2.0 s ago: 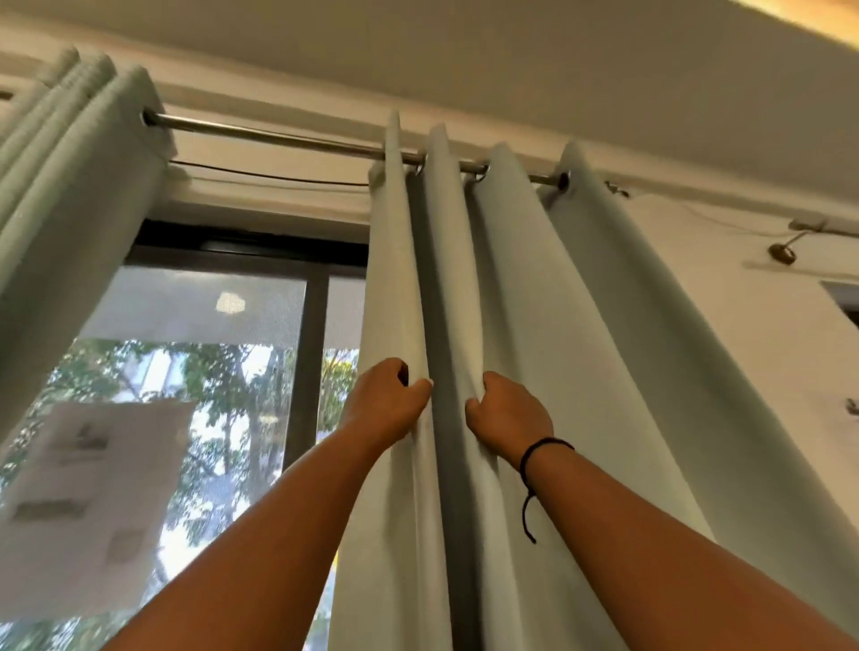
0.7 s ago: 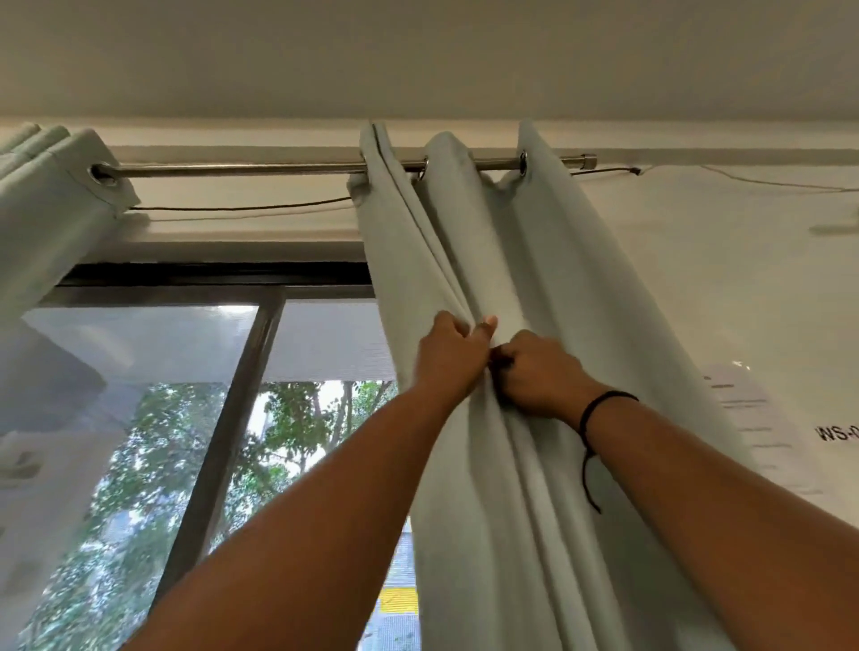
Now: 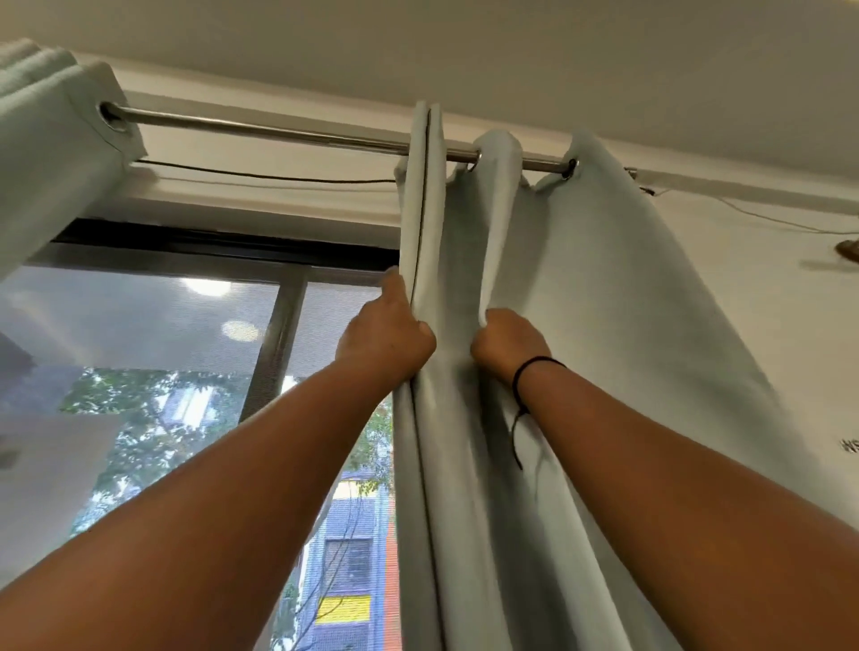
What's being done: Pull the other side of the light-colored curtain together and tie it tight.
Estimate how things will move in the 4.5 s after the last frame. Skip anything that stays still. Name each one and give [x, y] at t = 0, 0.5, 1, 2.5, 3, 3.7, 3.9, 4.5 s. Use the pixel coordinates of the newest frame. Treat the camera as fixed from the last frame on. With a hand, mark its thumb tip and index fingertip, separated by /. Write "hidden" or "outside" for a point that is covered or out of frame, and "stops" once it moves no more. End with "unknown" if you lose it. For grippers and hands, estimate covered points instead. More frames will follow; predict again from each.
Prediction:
light grey-green curtain: [503, 403] [386, 404] [528, 402] [449, 408] [489, 482] outside outside outside
left hand: [416, 320]/[395, 266] [299, 308]/[297, 301] [474, 308]/[466, 300] [430, 330]/[412, 314] [487, 407]/[488, 392] [476, 624]/[460, 587] outside/[400, 611] outside
right hand: [485, 337]/[481, 331] [318, 305]/[321, 315] [588, 305]/[593, 269] [408, 295]/[400, 295] [425, 349]/[477, 328] [494, 604]/[487, 600] outside/[485, 620] outside

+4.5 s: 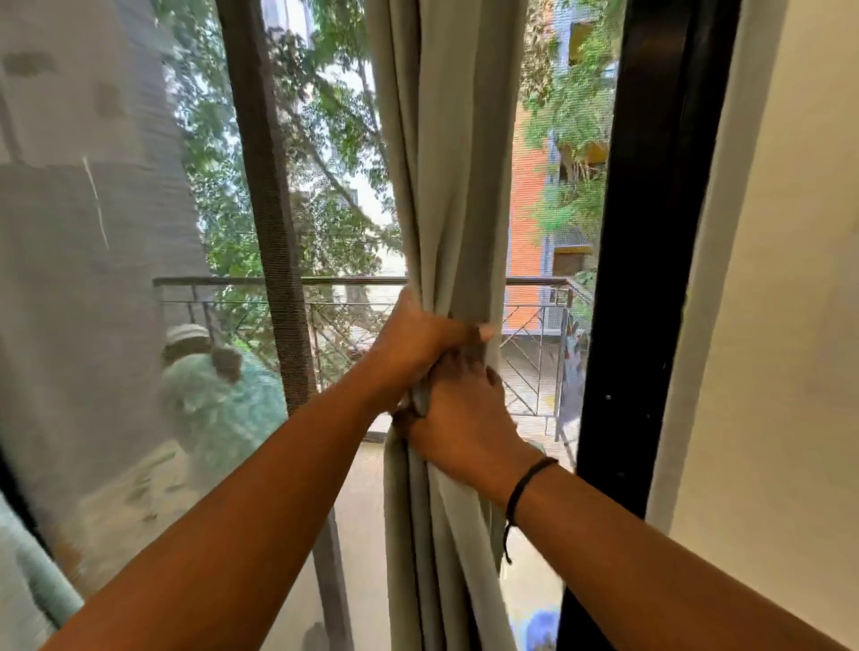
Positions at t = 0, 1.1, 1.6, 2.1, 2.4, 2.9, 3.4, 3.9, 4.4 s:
light grey-green curtain: [446, 289] [458, 367] [460, 377] [471, 371] [473, 333] [495, 333] [464, 350] [485, 410] [459, 436]
fabric curtain tieback strap: hidden hidden hidden hidden [396, 567] [483, 444] [465, 464] [488, 510] [468, 519]
left hand: [489, 338]/[464, 298] [509, 418]/[483, 379] [484, 462]/[488, 455] [499, 430]/[490, 410] [489, 401]/[468, 389] [488, 409]/[489, 425] [477, 417]/[478, 411] [486, 559]/[500, 497] [458, 599]/[487, 543]
right hand: [396, 405]/[419, 343] [476, 489]/[462, 416] [526, 435]/[505, 410] [523, 417]/[529, 398] [432, 482]/[453, 490] [466, 458]/[480, 442] [450, 490]/[474, 466] [522, 481]/[524, 476] [511, 494]/[508, 493]

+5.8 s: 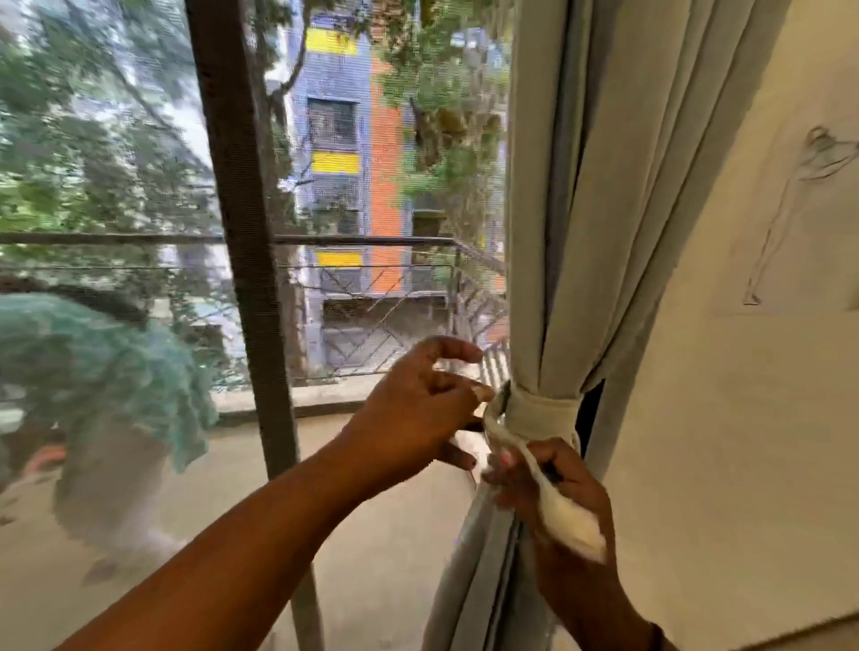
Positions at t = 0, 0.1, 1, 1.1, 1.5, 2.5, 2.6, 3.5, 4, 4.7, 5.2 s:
light grey-green curtain: [557, 345] [557, 344] [626, 344] [651, 362] [736, 392] [784, 475] [790, 476] [706, 453] [701, 402] [575, 434] [590, 404]
fabric curtain tieback strap: [536, 454] [537, 455] [682, 484] [703, 502] [787, 594] [784, 602] [776, 592] [760, 573] [747, 634] [588, 571] [560, 533]
left hand: [479, 392]/[489, 360] [495, 398]/[527, 399] [628, 506]/[617, 434] [668, 521]/[644, 469] [820, 491]/[769, 515] outside/[813, 624] outside/[821, 626] outside/[694, 568] outside/[703, 585] [568, 599]/[530, 537] [570, 581]/[544, 549]

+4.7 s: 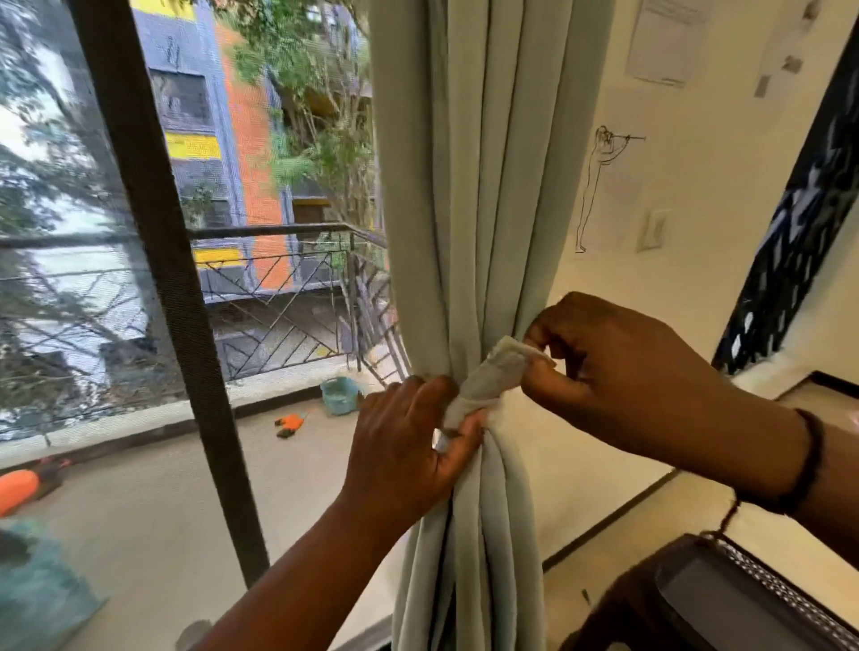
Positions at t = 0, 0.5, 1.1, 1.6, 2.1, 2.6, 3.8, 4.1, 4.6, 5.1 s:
light grey-green curtain: [470, 322] [477, 307] [454, 312] [526, 307] [515, 297] [455, 303] [412, 422] [420, 418] [456, 434] [436, 418]
fabric curtain tieback strap: [483, 383] [472, 381] [471, 394] [567, 383] [567, 362] [452, 352] [444, 363] stops
left hand: [477, 415]/[452, 389] [478, 411]/[461, 403] [462, 398]/[452, 375] [550, 349]/[528, 346] [533, 351]/[512, 338] [488, 385]/[469, 351] [362, 464]/[373, 464] [373, 451]/[382, 448] [443, 459]/[422, 474] [419, 470]/[363, 457]
right hand: [512, 360]/[523, 361] [448, 389]/[488, 388] [460, 395]/[495, 421] [590, 386]/[627, 414] [606, 369]/[619, 384] [481, 334]/[472, 337] [439, 448]/[422, 445] [463, 439]/[461, 454] [490, 484]/[472, 461] [491, 416]/[493, 423]

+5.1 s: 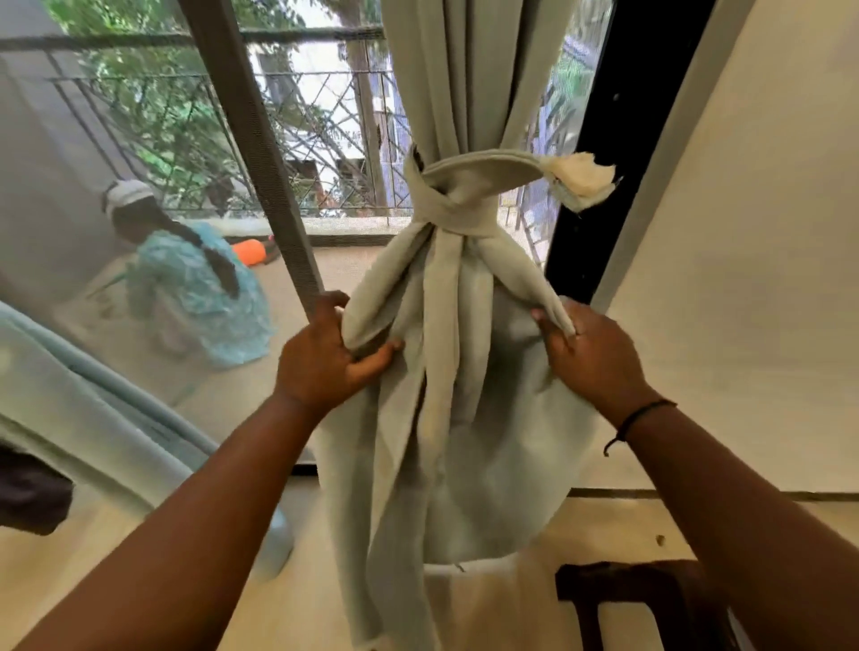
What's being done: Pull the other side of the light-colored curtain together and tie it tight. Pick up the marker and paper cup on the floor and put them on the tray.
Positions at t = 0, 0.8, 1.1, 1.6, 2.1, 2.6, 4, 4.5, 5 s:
light grey-green curtain: [454, 289] [499, 293] [539, 293] [517, 296] [597, 320] [673, 389] [601, 582] [557, 523] [557, 523]
left hand: [398, 340]/[347, 302] [329, 360]/[332, 387] [354, 380]/[347, 383] [448, 421]/[442, 366] [461, 486]/[466, 459] [358, 506]/[361, 487] [341, 532]/[340, 532] [340, 515]/[335, 515] [348, 513]/[337, 509]
right hand: [539, 311]/[544, 323] [548, 354]/[552, 354] [580, 362]/[591, 353] [466, 419]/[502, 399] [450, 429]/[452, 421] [506, 475]/[512, 460] [448, 541]/[458, 543] [424, 526]/[450, 522] [432, 540]/[447, 521]

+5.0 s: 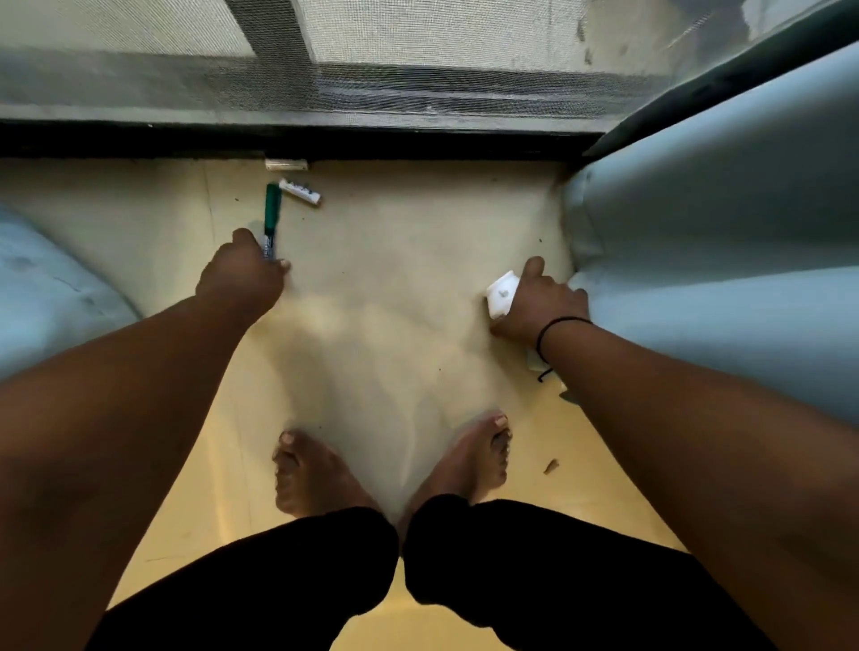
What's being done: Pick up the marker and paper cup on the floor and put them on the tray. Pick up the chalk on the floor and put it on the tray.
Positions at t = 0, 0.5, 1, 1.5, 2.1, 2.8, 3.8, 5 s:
green marker: [270, 226] [291, 381] hidden hidden hidden hidden outside hidden
white paper cup: [505, 297] [482, 400] hidden hidden hidden hidden hidden hidden
left hand: [283, 259]/[248, 251] [300, 413]/[274, 418] unknown
right hand: [504, 316]/[533, 270] [473, 427]/[491, 333] unknown

